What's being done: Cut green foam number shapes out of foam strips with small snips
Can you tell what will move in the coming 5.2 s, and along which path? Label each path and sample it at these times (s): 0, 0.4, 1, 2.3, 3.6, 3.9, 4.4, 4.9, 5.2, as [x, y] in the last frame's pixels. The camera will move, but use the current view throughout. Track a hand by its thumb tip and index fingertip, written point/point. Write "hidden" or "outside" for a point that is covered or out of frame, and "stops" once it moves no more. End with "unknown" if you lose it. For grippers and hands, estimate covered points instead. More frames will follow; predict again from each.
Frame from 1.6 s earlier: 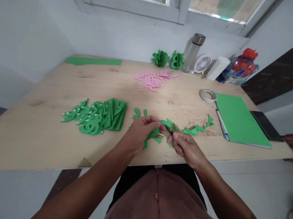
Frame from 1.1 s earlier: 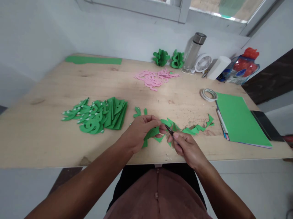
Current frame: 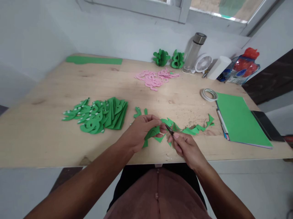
small thread snips: [172, 133] [172, 133] [172, 133] [172, 132] [172, 133] [172, 133] [172, 132] [172, 133] [178, 130]
right hand: [173, 132]/[169, 143] [173, 132]/[169, 143] [173, 132]/[169, 142] [173, 131]/[169, 143] [172, 131]/[169, 142] [172, 132]/[169, 143] [173, 132]/[169, 142] [173, 132]/[169, 143] [175, 133]/[170, 137]

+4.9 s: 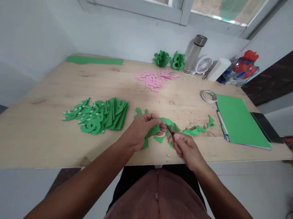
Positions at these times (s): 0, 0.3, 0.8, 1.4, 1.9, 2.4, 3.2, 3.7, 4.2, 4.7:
small thread snips: [173, 134] [179, 131] [178, 127] [176, 134] stops
right hand: [174, 133]/[170, 144] [176, 134]/[171, 137] [178, 129]/[170, 137] [178, 131]/[172, 144] stops

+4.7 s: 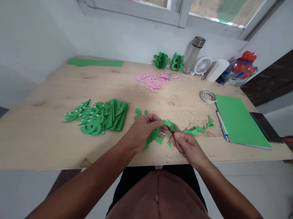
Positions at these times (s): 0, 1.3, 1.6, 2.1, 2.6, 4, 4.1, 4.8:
small thread snips: [173, 133] [172, 132] [172, 132] [172, 132] [172, 133] [182, 125] [180, 123] [176, 122]
green foam number piece with curved hook: [154, 134] [154, 132] [154, 132] [154, 132] [154, 134] [160, 133] [161, 132] [164, 132]
right hand: [174, 132]/[170, 144] [174, 131]/[171, 143] [173, 131]/[171, 143] [174, 131]/[171, 144] [173, 132]/[171, 145] [176, 127]/[172, 133] [171, 127]/[169, 131] [165, 129]/[172, 134]

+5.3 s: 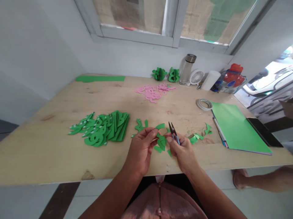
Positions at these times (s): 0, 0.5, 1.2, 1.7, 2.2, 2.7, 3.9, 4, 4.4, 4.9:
small thread snips: [174, 133] [171, 134] [171, 128] [168, 131] [165, 142] [164, 141] stops
green foam number piece with curved hook: [161, 139] [160, 138] [159, 130] [154, 126] [159, 126] [161, 127] stops
left hand: [162, 130]/[158, 132] [161, 132]/[158, 133] [162, 138]/[160, 141] [154, 132]/[150, 133] [155, 131]/[153, 129] stops
right hand: [166, 137]/[166, 141] [163, 140]/[167, 145] [161, 131]/[165, 136] [165, 134]/[162, 139] [167, 139]/[161, 150] [165, 138]/[160, 149] stops

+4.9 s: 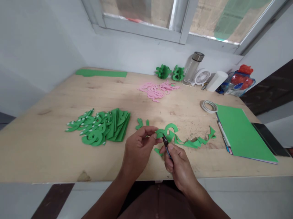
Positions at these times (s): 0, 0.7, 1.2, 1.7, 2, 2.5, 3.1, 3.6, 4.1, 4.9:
green foam number piece with curved hook: [165, 132] [165, 132] [165, 133] [165, 133] [164, 133] [164, 133] [165, 135] [166, 136] [165, 141] [162, 131]
left hand: [159, 134]/[158, 132] [158, 134]/[158, 132] [158, 135]/[158, 133] [158, 135]/[158, 133] [159, 135]/[158, 132] [159, 134]/[158, 132] [158, 136]/[158, 133] [160, 138]/[158, 134] [161, 142]/[159, 144] [161, 138]/[158, 138]
right hand: [168, 143]/[161, 154] [167, 143]/[161, 153] [167, 143]/[161, 154] [167, 143]/[161, 154] [167, 143]/[161, 154] [167, 142]/[161, 154] [169, 143]/[163, 156] [169, 144]/[164, 157] [171, 148]/[168, 161] [172, 149]/[164, 159]

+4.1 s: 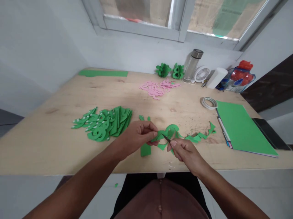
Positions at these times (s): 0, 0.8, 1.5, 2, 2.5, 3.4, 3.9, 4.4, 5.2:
green foam number piece with curved hook: [165, 133] [163, 124] stops
right hand: [171, 140]/[168, 153] [172, 141]/[165, 151] [170, 140]/[164, 151] [169, 139]/[163, 150] [169, 139]/[164, 150] stops

